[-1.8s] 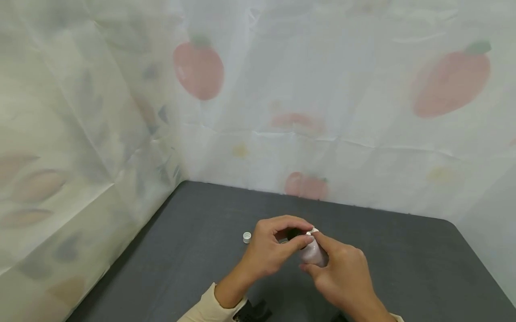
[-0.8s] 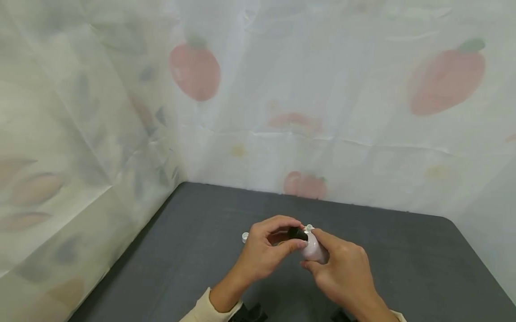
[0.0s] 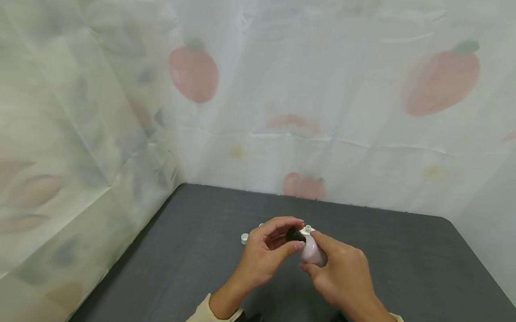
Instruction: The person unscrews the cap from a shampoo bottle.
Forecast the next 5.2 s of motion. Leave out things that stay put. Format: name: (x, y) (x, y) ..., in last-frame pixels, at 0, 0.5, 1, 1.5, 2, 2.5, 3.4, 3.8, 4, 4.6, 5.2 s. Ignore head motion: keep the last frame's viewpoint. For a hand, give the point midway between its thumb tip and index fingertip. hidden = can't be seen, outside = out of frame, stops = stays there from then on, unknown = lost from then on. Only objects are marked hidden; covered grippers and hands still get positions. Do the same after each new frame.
pale pink shampoo bottle: (313, 252) (314, 252) (313, 255) (313, 256) (314, 256) (312, 259) (325, 257) (331, 256) (334, 256) (347, 254) (364, 248)
black bottle cap: (296, 236) (297, 239) (295, 239) (295, 239) (296, 241) (293, 239) (303, 237) (307, 237) (309, 237) (315, 244) (325, 244)
left hand: (297, 236) (295, 238) (299, 241) (297, 238) (298, 242) (297, 241) (308, 241) (308, 241) (312, 239) (317, 247) (326, 249)
right hand: (300, 251) (301, 252) (298, 256) (299, 256) (300, 256) (298, 258) (307, 259) (313, 260) (317, 259) (330, 255) (346, 248)

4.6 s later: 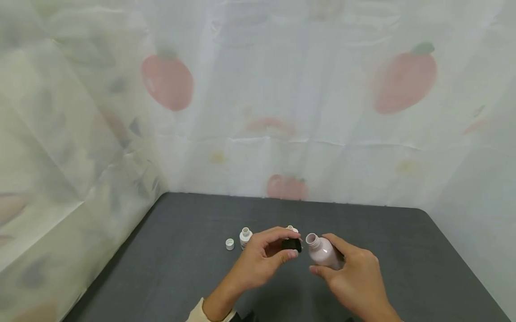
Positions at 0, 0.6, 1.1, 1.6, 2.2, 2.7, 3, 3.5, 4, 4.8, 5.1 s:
pale pink shampoo bottle: (324, 253) (341, 246) (345, 238) (347, 231) (344, 227) (344, 226) (342, 227) (341, 227) (340, 229) (338, 232) (338, 235)
black bottle cap: (292, 245) (302, 245) (307, 241) (311, 237) (313, 236) (315, 237) stops
left hand: (294, 248) (303, 249) (311, 244) (314, 240) (314, 236) (316, 237) stops
right hand: (309, 255) (324, 247) (332, 237) (335, 228) (334, 222) (334, 221) (333, 222) (331, 224) (331, 225) (330, 230) (331, 233)

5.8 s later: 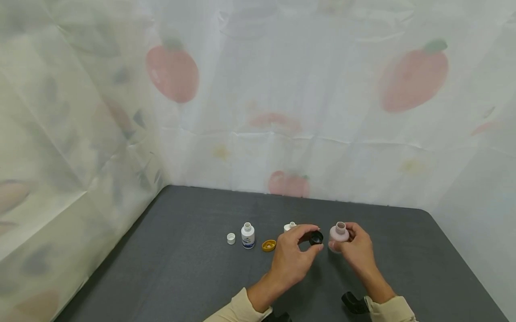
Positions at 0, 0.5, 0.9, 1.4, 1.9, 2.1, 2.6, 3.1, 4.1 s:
right hand: (330, 235) (329, 238) (328, 240) (329, 243) (329, 245) (329, 243) (340, 236) stops

